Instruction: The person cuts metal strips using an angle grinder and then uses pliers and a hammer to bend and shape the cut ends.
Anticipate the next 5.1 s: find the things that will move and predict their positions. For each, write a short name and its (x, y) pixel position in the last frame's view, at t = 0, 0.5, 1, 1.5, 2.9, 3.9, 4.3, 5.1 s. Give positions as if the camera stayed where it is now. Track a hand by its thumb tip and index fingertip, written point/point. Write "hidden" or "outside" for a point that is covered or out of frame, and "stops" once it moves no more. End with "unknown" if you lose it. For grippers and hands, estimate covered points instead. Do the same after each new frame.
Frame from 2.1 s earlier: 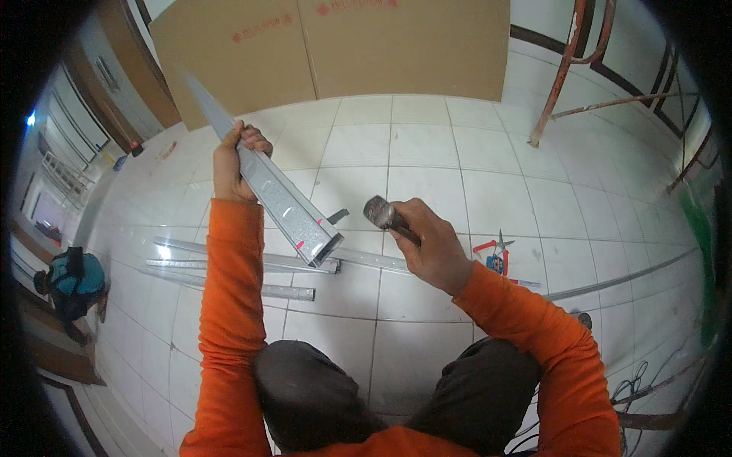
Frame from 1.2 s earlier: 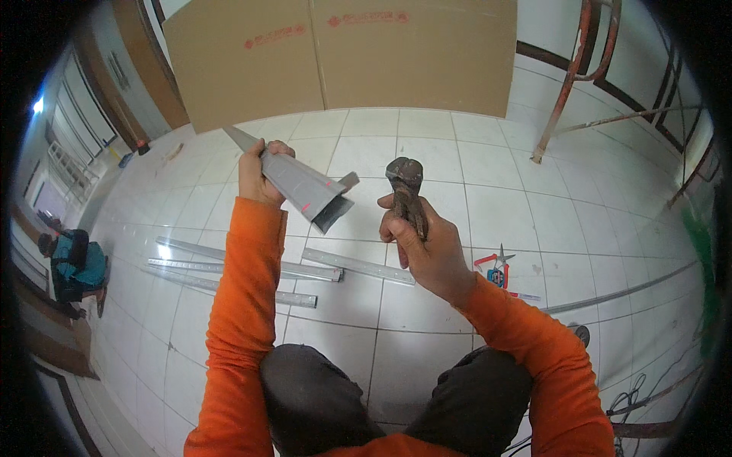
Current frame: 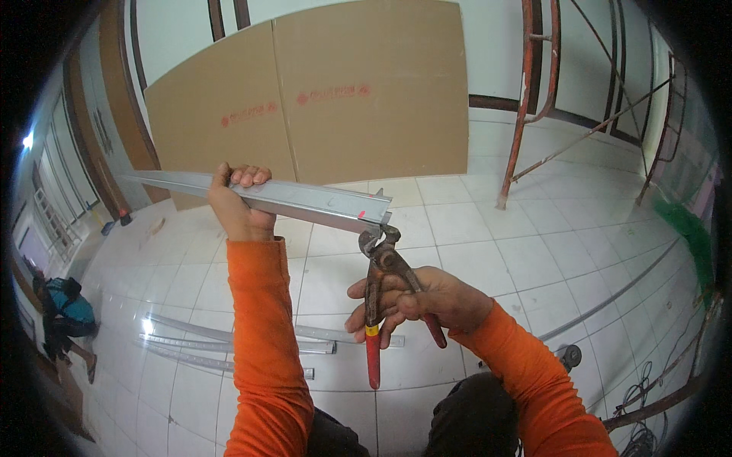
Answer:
long metal channel: (254, 194) (258, 186) (252, 189) (215, 195) (216, 198) (232, 197) (218, 185) (261, 272)
red-handled pincers: (387, 274) (405, 260) (399, 226) (372, 257) (387, 256) (386, 258) (464, 224) (505, 205)
left hand: (223, 165)/(229, 177) (211, 168)/(223, 177) (202, 181)/(224, 182) (177, 176)/(191, 183) (189, 182)/(206, 187) (206, 181)/(221, 179) (173, 163)/(173, 149) (255, 284)/(249, 263)
right hand: (402, 301)/(357, 295) (394, 281)/(375, 288) (384, 228)/(370, 238) (368, 271)/(346, 259) (385, 256)/(360, 254) (388, 252)/(365, 261) (447, 211)/(441, 208) (472, 226)/(483, 191)

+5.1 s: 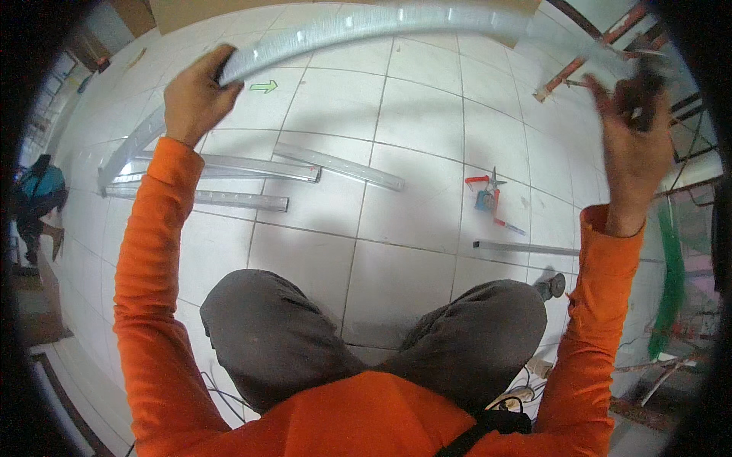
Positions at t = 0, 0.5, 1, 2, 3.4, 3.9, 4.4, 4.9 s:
long metal channel: (246, 61) (233, 125) (304, 144) (254, 150) (215, 76) (236, 114) (287, 181) (223, 54)
red-handled pincers: (640, 97) (470, 189) (395, 181) (359, 251) (337, 218) (345, 218) (362, 208) (382, 213)
left hand: (232, 78)/(230, 48) (219, 125)/(231, 107) (257, 125)/(248, 115) (251, 122)/(249, 130) outside/(203, 0) outside (362, 14)/outside unknown
right hand: (593, 88)/(619, 64) (469, 204)/(476, 177) (380, 199)/(394, 196) (364, 263)/(357, 262) (344, 231)/(342, 217) (349, 223)/(359, 210) (374, 214)/(382, 201) (380, 228)/(372, 224)

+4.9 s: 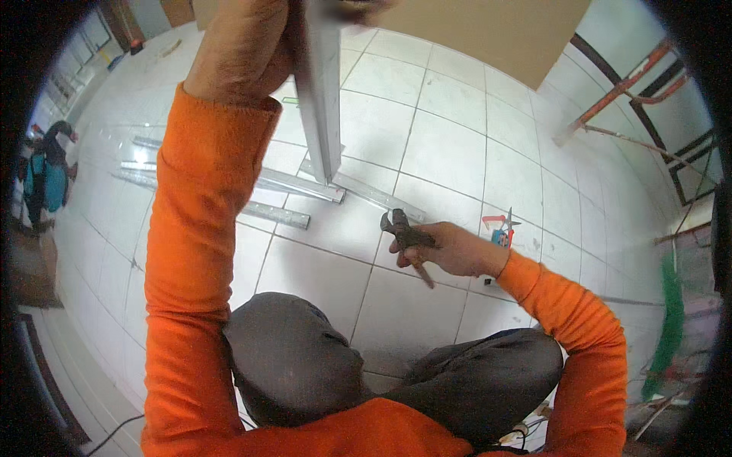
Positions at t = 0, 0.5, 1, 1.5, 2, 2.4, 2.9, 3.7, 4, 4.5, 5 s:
long metal channel: (318, 51) outside outside outside outside (449, 64) (365, 60) (258, 77) (285, 90) (290, 78) (290, 91)
red-handled pincers: (409, 240) (451, 168) (458, 153) (458, 142) (475, 140) (466, 110) (444, 113) (460, 180) (483, 164) (453, 106) (454, 77)
right hand: (407, 254)/(398, 249) (440, 171)/(427, 163) (449, 148)/(438, 145) (445, 141)/(438, 140) (466, 132)/(466, 141) (460, 119)/(464, 125) (451, 132)/(451, 133) (451, 188)/(451, 179) (467, 162)/(473, 146) (449, 117)/(458, 92) (427, 89)/(429, 71)

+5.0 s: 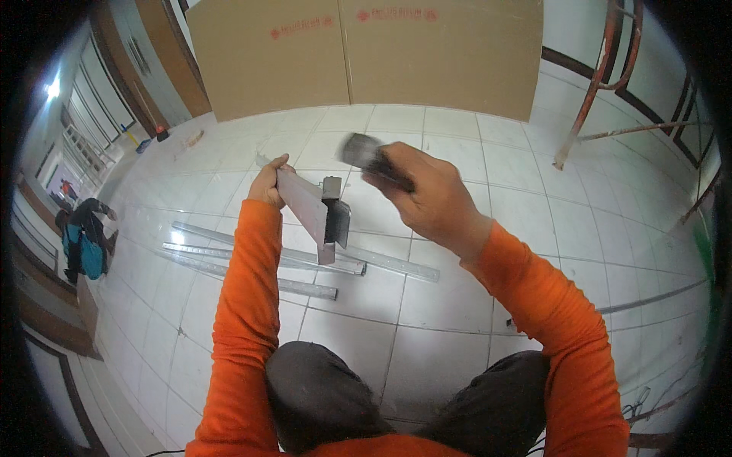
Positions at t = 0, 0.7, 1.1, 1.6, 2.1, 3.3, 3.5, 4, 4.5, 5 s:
long metal channel: (294, 192) (304, 223) (324, 266) (324, 261) (309, 257) stops
red-handled pincers: (387, 169) (444, 244) (463, 323) (440, 324) (440, 330) stops
short metal channel: (389, 263) (389, 263) (389, 263) (389, 263) (419, 257) (414, 272) stops
angle grinder: (595, 331) (595, 331) (595, 331) (595, 331) (595, 331) (521, 284) (524, 274) (525, 280) (516, 279) (522, 283)
left hand: (287, 153)/(281, 163) (291, 199)/(303, 201) (327, 265)/(332, 269) (327, 270)/(329, 277) (332, 272)/(339, 261) (517, 351)/(508, 340) (511, 337)/(509, 328) (524, 333)/(511, 320) (526, 328)/(516, 317) (533, 333)/(524, 314)
right hand: (371, 184)/(370, 169) (440, 250)/(442, 251) (475, 331)/(470, 328) (455, 342)/(441, 322) (461, 358)/(462, 351) (522, 294)/(522, 294) (524, 282)/(516, 280) (540, 294)/(522, 290) (550, 291)/(526, 282) (554, 291)/(529, 283)

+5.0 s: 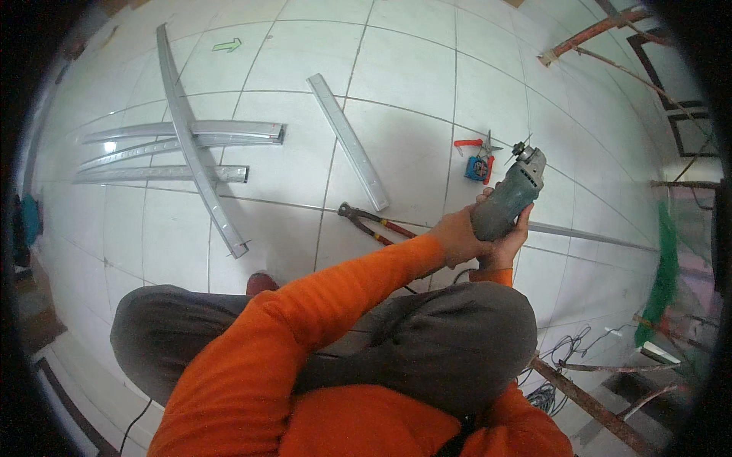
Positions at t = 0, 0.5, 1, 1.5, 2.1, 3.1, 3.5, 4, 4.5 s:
short metal channel: (349, 141) (349, 141) (349, 142) (371, 146) (383, 139) stops
angle grinder: (510, 194) (498, 193) (501, 230) (484, 245) (469, 241) (467, 239) stops
left hand: (500, 250)/(488, 219) (476, 244)/(457, 222) (366, 139)/(330, 134) (369, 116)/(369, 126) (368, 101)/(376, 115) stops
right hand: (532, 204)/(501, 183) (491, 203)/(489, 195) (493, 248)/(499, 234) (473, 264)/(482, 242) (460, 261)/(471, 232) (458, 258)/(469, 230) (457, 257)/(467, 230) (456, 257)/(466, 228) (452, 253)/(460, 223)

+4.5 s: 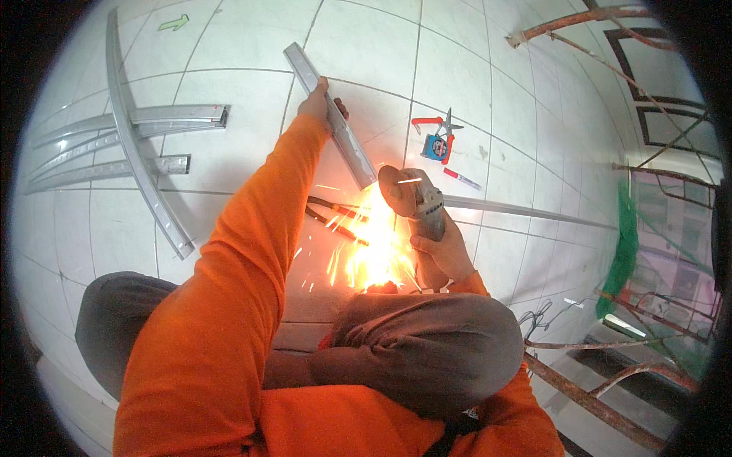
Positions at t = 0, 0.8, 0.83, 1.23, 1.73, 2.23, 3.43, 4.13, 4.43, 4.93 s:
left hand: (323, 77)/(330, 92) (322, 79)/(330, 93) (322, 78)/(330, 93) (319, 79)/(326, 94) (299, 83)/(323, 98) stops

